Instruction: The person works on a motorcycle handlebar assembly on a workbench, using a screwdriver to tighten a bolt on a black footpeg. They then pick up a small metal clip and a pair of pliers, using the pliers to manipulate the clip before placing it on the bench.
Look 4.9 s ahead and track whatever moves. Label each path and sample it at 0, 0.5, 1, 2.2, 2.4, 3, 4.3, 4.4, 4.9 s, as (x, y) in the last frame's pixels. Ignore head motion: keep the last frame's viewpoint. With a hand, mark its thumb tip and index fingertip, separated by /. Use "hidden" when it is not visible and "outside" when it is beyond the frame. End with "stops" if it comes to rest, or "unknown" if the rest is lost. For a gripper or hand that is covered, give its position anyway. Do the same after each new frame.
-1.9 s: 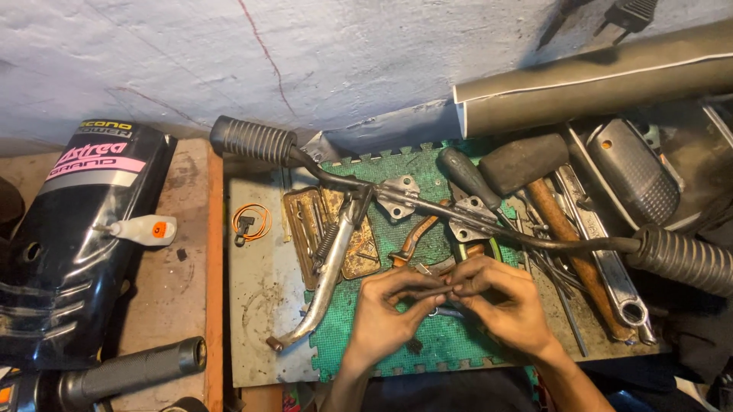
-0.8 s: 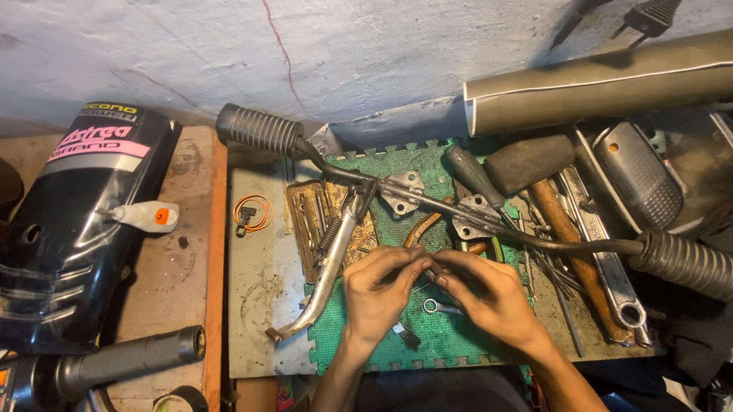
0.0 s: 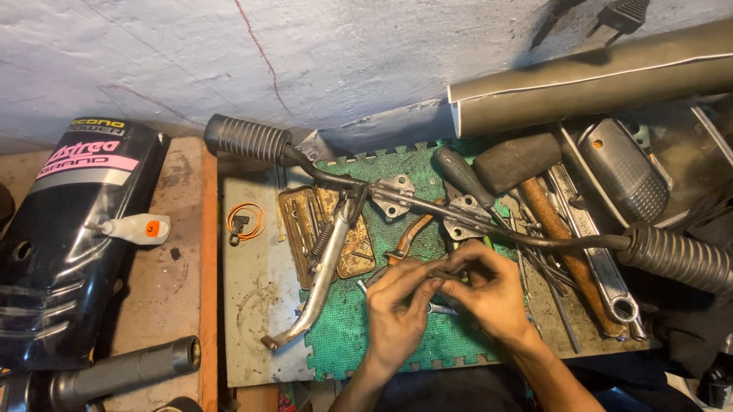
yellow utility knife: (459, 305) (459, 305) (459, 305) (461, 315) (457, 320) (438, 297) (441, 306) (444, 310) (456, 310)
short dark rubber strip: (442, 274) (384, 266) hidden hidden hidden hidden hidden hidden (364, 246)
left hand: (440, 280)/(443, 262) (372, 256)/(377, 241) (363, 264)/(374, 281) (438, 288)/(424, 270) (433, 290)/(418, 272) (400, 266)/(394, 257) (407, 271)/(405, 263) (417, 280)/(413, 268) (430, 277)/(427, 266)
right hand: (439, 284)/(446, 266) (491, 282)/(498, 267) (486, 275)/(502, 265) (476, 286)/(480, 273) (479, 294)/(489, 285) (443, 319)/(448, 283) (446, 300)/(439, 274) (437, 288)/(437, 265) (449, 289)/(451, 275)

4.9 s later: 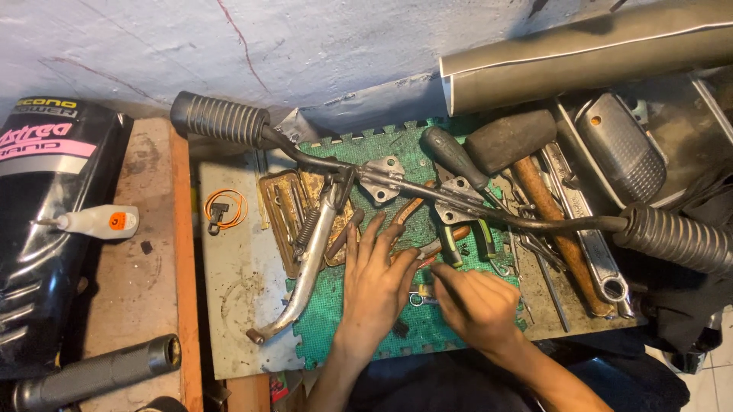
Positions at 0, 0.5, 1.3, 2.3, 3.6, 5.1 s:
black motorcycle mirror housing with orange dot: (621, 149) (621, 149) (621, 149) (621, 149) (552, 227) (322, 209)
left hand: (417, 263)/(414, 251) (400, 269)/(394, 270) (399, 261)/(397, 254) (482, 225)/(483, 189) (425, 247)/(437, 180) (294, 224)/(327, 160)
right hand: (436, 275)/(438, 260) (442, 291)/(425, 265) (442, 278)/(440, 266) (673, 162)/(688, 124) (559, 276)/(579, 178) (449, 257)/(450, 239)

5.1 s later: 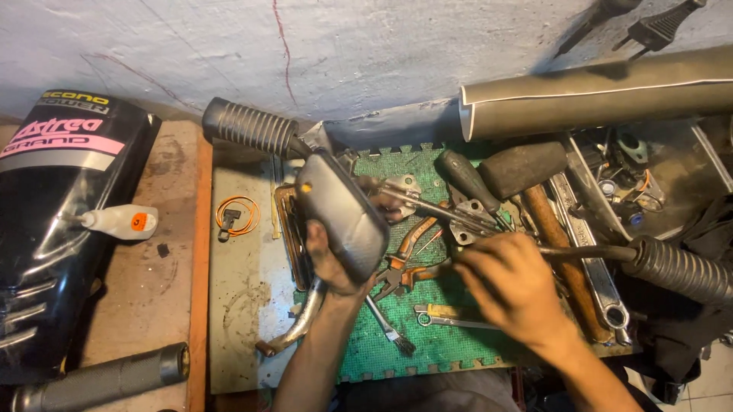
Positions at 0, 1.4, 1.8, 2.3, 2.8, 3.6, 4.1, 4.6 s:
black motorcycle mirror housing with orange dot: (341, 215) (405, 230) (404, 214) (413, 215) (413, 210) (406, 227) (405, 221) (350, 207)
thin metal pick with orange end: hidden (417, 211) (429, 217) (455, 219) (449, 215) (466, 229) (477, 237) hidden
left hand: (319, 229)/(349, 167) (385, 235)/(393, 180) (409, 246)/(389, 191) (423, 247)/(409, 203) (412, 233)/(406, 217) (374, 213)/(409, 174) (370, 209)/(410, 179) (313, 214)/(334, 175)
right hand: (462, 270)/(466, 252) (434, 219)/(434, 202) (441, 225)/(443, 212) (470, 231)/(468, 220) (466, 220)/(467, 208) (484, 246)/(485, 224) (480, 253)/(477, 222) (483, 283)/(470, 271)

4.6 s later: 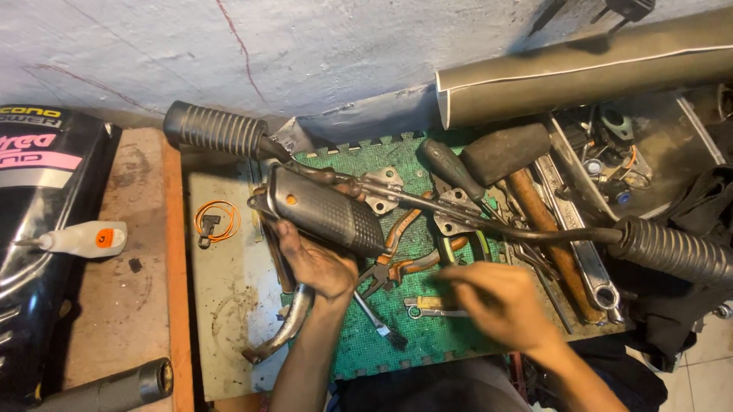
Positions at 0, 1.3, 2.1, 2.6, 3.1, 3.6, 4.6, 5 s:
black motorcycle mirror housing with orange dot: (324, 213) (379, 226) (374, 224) (362, 219) (347, 225) (323, 226) (335, 231) (334, 234)
large screwdriver with dark green handle: (455, 174) (462, 174) (608, 260) (580, 257) (551, 241) (521, 222) (521, 236) (521, 241)
left hand: (285, 223)/(306, 181) (369, 234)/(373, 172) (386, 229)/(353, 162) (386, 224)/(345, 162) (365, 224)/(338, 186) (295, 219)/(308, 189) (308, 205)/(324, 193) (305, 208)/(319, 196)
right hand: (464, 279)/(451, 268) (501, 210)/(507, 197) (555, 241)/(581, 236) (529, 236)/(554, 240) (501, 240)/(515, 228) (631, 219)/(596, 206) unknown

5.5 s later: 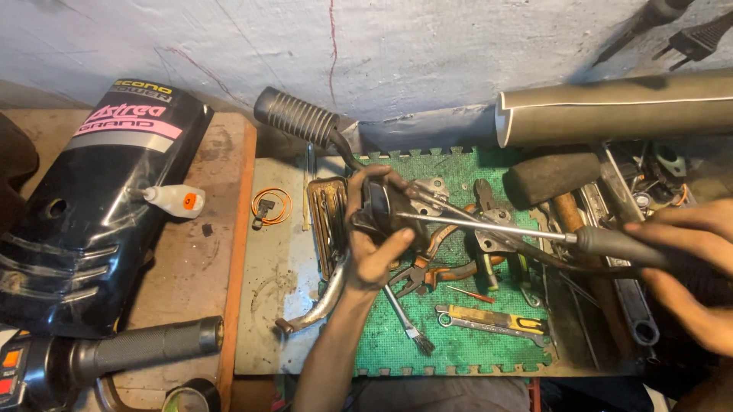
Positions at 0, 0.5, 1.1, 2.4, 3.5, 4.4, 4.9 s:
black motorcycle mirror housing with orange dot: (389, 217) (395, 215) (405, 211) (409, 215) (418, 226) (413, 220) (421, 227)
large screwdriver with dark green handle: (586, 240) (596, 230) (560, 225) (652, 231) (649, 251) (654, 250) (658, 247)
left hand: (411, 235)/(390, 171) (429, 230)/(394, 156) (433, 231)/(417, 171) (441, 234)/(422, 172) (436, 243)/(427, 172) (447, 242)/(424, 171) (425, 241)/(431, 172)
right hand: (648, 280)/(641, 229) (607, 250)/(611, 201) (568, 234)/(568, 216) (525, 230)/(525, 217) (507, 235)/(503, 218) (497, 249)/(483, 220) (496, 245)/(488, 228)

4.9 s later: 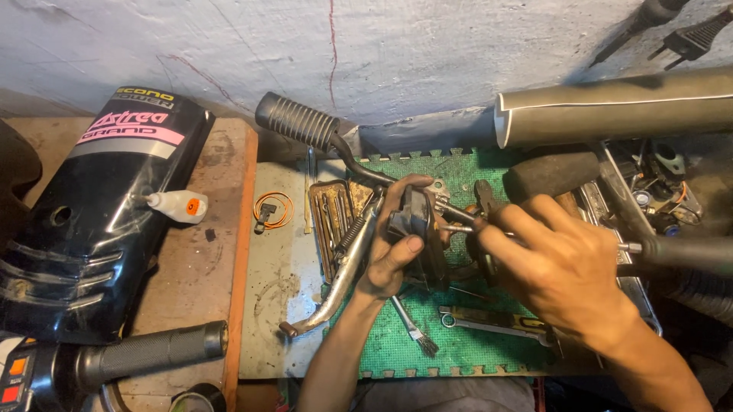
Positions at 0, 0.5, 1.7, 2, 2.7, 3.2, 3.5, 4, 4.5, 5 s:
large screwdriver with dark green handle: (653, 250) (652, 246) (622, 233) (627, 255) (642, 247) (646, 237) (637, 245) (616, 230) (602, 216) (595, 221)
left hand: (422, 246)/(428, 176) (427, 259)/(424, 187) (413, 257)/(433, 192) (407, 254)/(409, 186) (421, 258)/(414, 189) (425, 254)/(420, 188) (420, 249)/(418, 185) (429, 261)/(425, 192) (434, 263)/(434, 193) (423, 261)/(425, 192)
right hand: (492, 249)/(485, 232) (483, 244)/(470, 218) (464, 262)/(472, 227) (477, 264)/(465, 230) (476, 251)/(474, 229) (477, 249)/(475, 227) (482, 254)/(472, 229) (466, 253)/(445, 218) (462, 264)/(457, 234) (455, 264)/(449, 224)

